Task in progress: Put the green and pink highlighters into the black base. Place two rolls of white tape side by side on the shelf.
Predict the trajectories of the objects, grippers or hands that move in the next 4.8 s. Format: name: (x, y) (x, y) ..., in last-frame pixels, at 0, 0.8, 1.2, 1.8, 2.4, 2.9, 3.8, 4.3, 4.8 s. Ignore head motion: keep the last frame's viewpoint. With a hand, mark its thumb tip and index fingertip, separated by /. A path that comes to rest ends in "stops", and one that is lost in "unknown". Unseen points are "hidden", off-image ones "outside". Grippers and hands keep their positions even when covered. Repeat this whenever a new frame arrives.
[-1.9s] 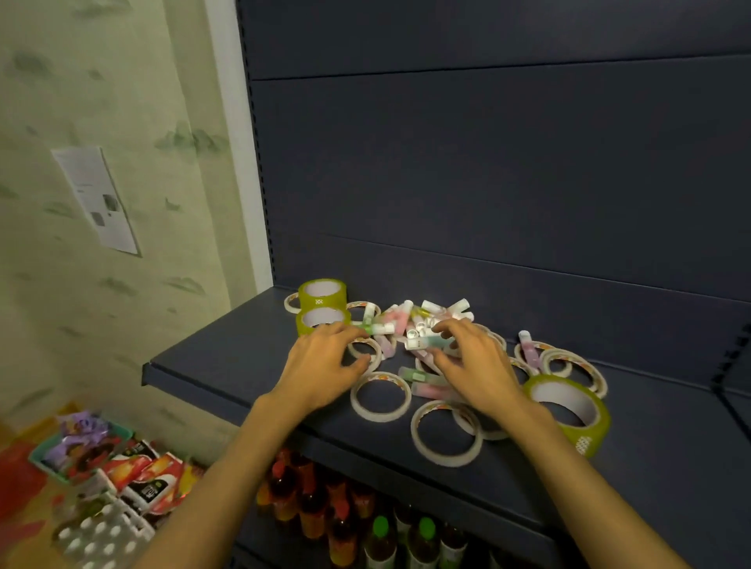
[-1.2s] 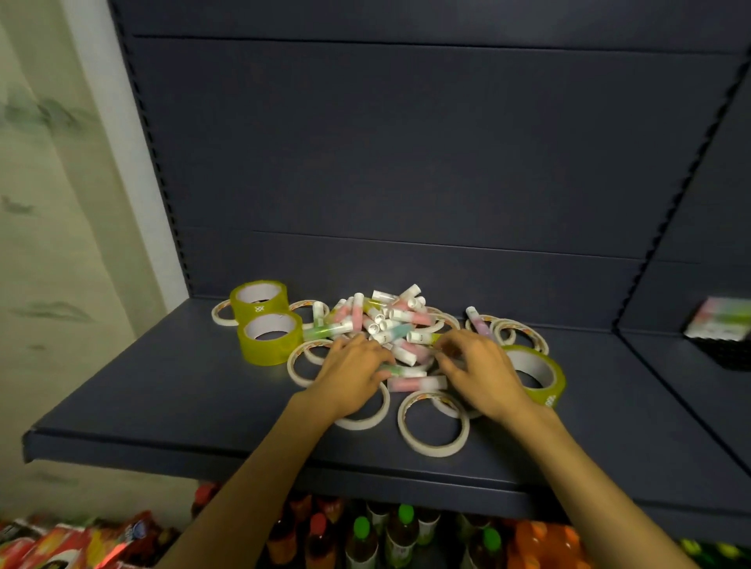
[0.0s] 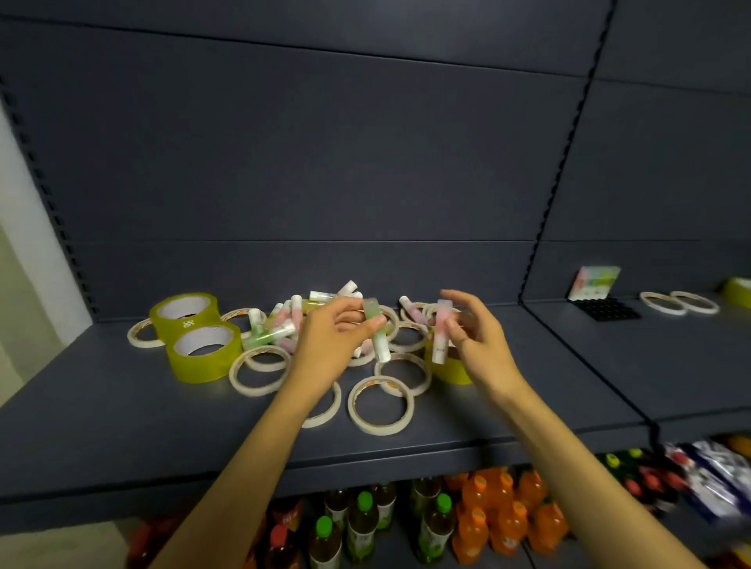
green highlighter: (377, 330) (648, 344) (675, 325) (609, 282) (601, 283) (595, 285) stops
pink highlighter: (441, 331) (715, 366) (724, 349) (668, 286) (628, 279) (620, 281) stops
left hand: (382, 319)/(376, 307) (656, 327)/(641, 321) (681, 311)/(673, 307) (612, 274)/(603, 269) (605, 277)/(597, 268) (597, 280)/(595, 270) (602, 280)/(597, 265) (612, 318)/(582, 306) (507, 402)/(478, 378)
right hand: (445, 317)/(439, 295) (723, 354)/(718, 335) (730, 339)/(728, 326) (674, 282)/(675, 269) (632, 275)/(632, 266) (624, 278)/(625, 272) (645, 274)/(639, 260) (608, 311)/(598, 304) (510, 375)/(496, 370)

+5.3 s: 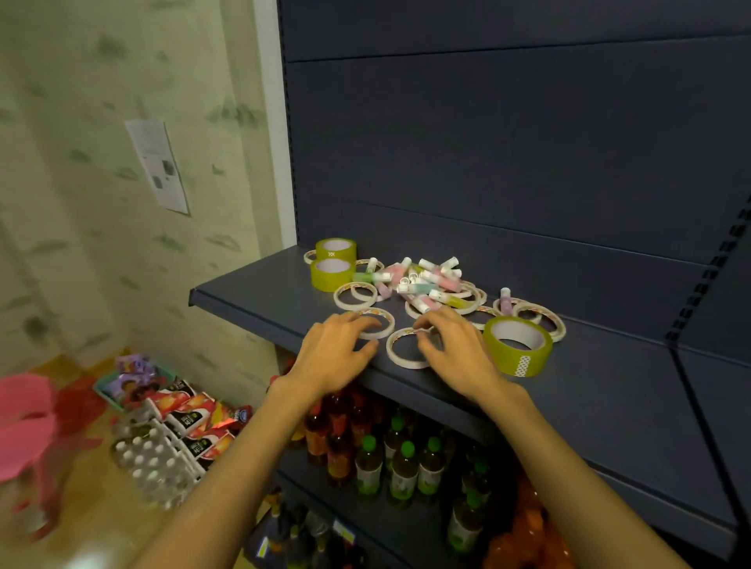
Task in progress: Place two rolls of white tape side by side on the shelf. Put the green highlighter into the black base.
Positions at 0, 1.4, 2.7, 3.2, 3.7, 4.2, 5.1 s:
white tape roll: (372, 323) (391, 298) outside outside outside outside outside
white tape roll: (411, 347) (424, 333) outside outside outside outside outside
left hand: (376, 339)/(379, 323) (380, 314)/(384, 311) outside outside outside outside outside
right hand: (417, 335)/(413, 328) (406, 344)/(412, 342) outside outside outside outside outside

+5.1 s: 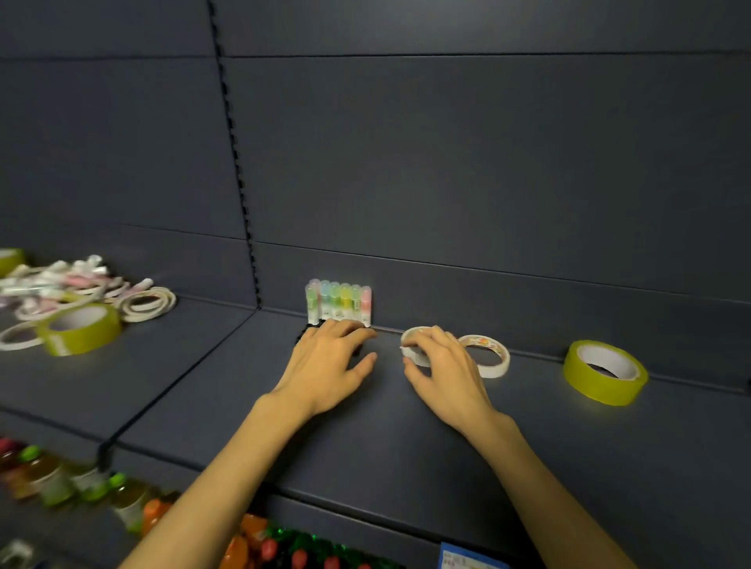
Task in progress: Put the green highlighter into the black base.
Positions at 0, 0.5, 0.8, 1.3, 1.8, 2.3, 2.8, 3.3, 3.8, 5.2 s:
white tape roll: outside outside outside outside outside outside outside outside outside (249, 309)
green highlighter: outside outside outside outside outside outside outside (14, 267) (35, 280) (308, 313)
left hand: (373, 354)/(373, 331) (151, 360)/(161, 330) outside outside outside outside outside outside outside (236, 326)/(244, 322)
right hand: (406, 357)/(403, 345) (182, 357)/(183, 341) (17, 370)/(22, 353) outside outside outside outside outside/(0, 270) (12, 291)/(16, 283) (305, 318)/(310, 292)

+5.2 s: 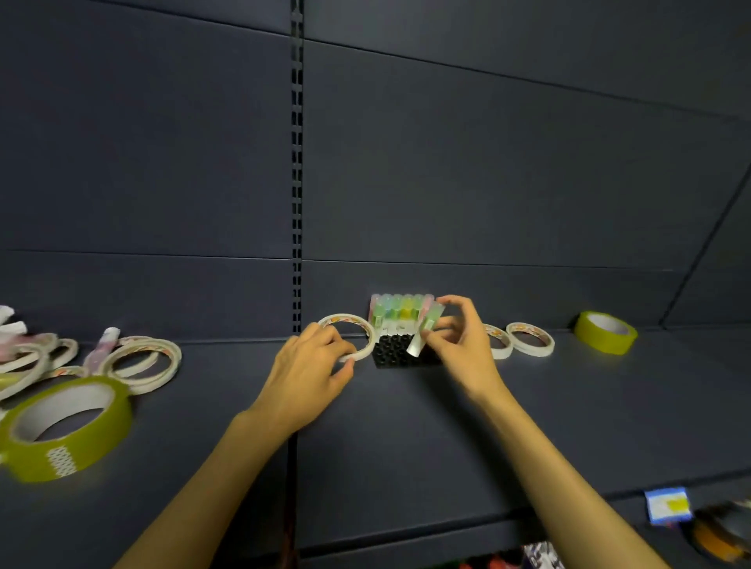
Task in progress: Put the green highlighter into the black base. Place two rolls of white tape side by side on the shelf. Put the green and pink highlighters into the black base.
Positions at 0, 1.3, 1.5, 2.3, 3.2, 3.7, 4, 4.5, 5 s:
white tape roll: (345, 338) (331, 321) (338, 313) (493, 325) (488, 332) stops
green highlighter: (425, 328) (388, 319) (386, 321) (395, 320) (395, 320) (395, 320) (395, 320) hidden hidden
left hand: (350, 359)/(354, 353) (342, 341)/(343, 334) (350, 330)/(349, 327) (512, 338)/(509, 335) (523, 336)/(501, 333) (436, 356)/(413, 332) (296, 422)/(272, 390) outside outside
right hand: (427, 334)/(435, 306) (386, 329)/(389, 304) (392, 335)/(390, 298) (560, 348)/(552, 338) (552, 344)/(542, 335) (458, 353)/(446, 341) (336, 396)/(320, 377) outside outside

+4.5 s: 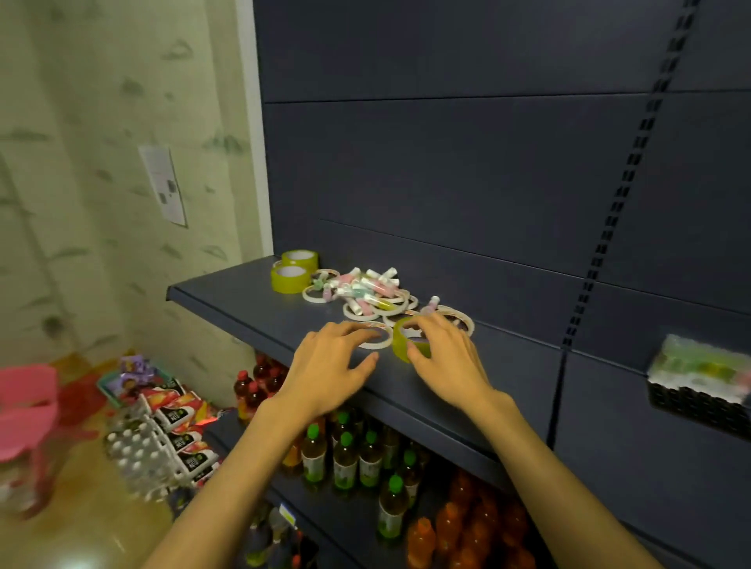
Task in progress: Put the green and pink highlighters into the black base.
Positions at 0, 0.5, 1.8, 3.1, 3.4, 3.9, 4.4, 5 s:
green highlighter: hidden (301, 268) hidden (356, 278) (431, 324) (605, 412) (681, 381) (703, 362)
pink highlighter: hidden (311, 286) (312, 279) (370, 291) (454, 345) (660, 461) (729, 406) outside
left hand: (376, 352)/(380, 331) (304, 291)/(309, 280) (319, 279)/(328, 277) (358, 273)/(364, 264) (435, 315)/(442, 304) (612, 397)/(616, 385) (692, 367)/(687, 352) (722, 355)/(718, 340)
right hand: (407, 342)/(403, 326) (336, 294)/(336, 286) (317, 281)/(333, 290) (388, 285)/(391, 289) (478, 344)/(480, 341) (694, 461)/(697, 461) (750, 402)/outside outside

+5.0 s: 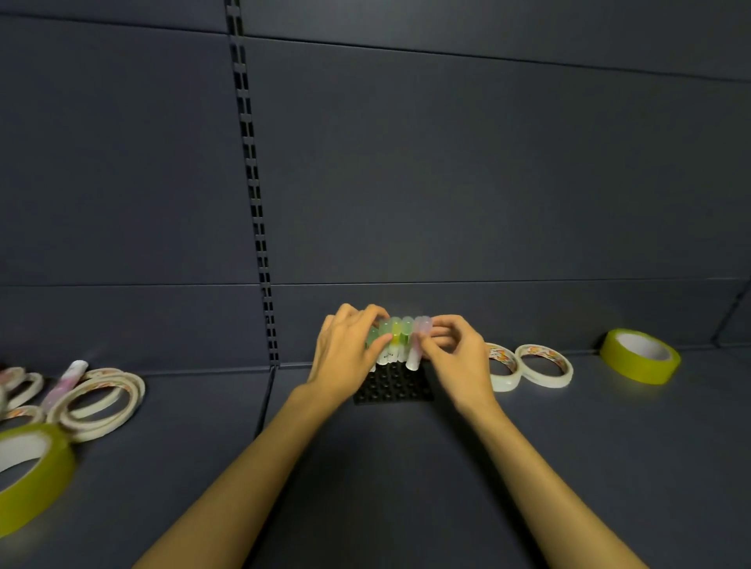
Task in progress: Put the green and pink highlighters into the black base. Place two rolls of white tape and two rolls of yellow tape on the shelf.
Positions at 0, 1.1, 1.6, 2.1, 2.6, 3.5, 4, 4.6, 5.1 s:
pink highlighter: (418, 343) (398, 347) (399, 350) (399, 350) (399, 350) hidden hidden hidden hidden
left hand: (392, 334)/(387, 319) (362, 352)/(382, 327) (352, 363)/(373, 325) (292, 393)/(289, 356) outside outside outside outside outside
right hand: (420, 332)/(426, 328) (402, 342)/(400, 333) (411, 352)/(401, 330) (369, 365)/(362, 336) (40, 477)/(48, 437) outside outside outside outside

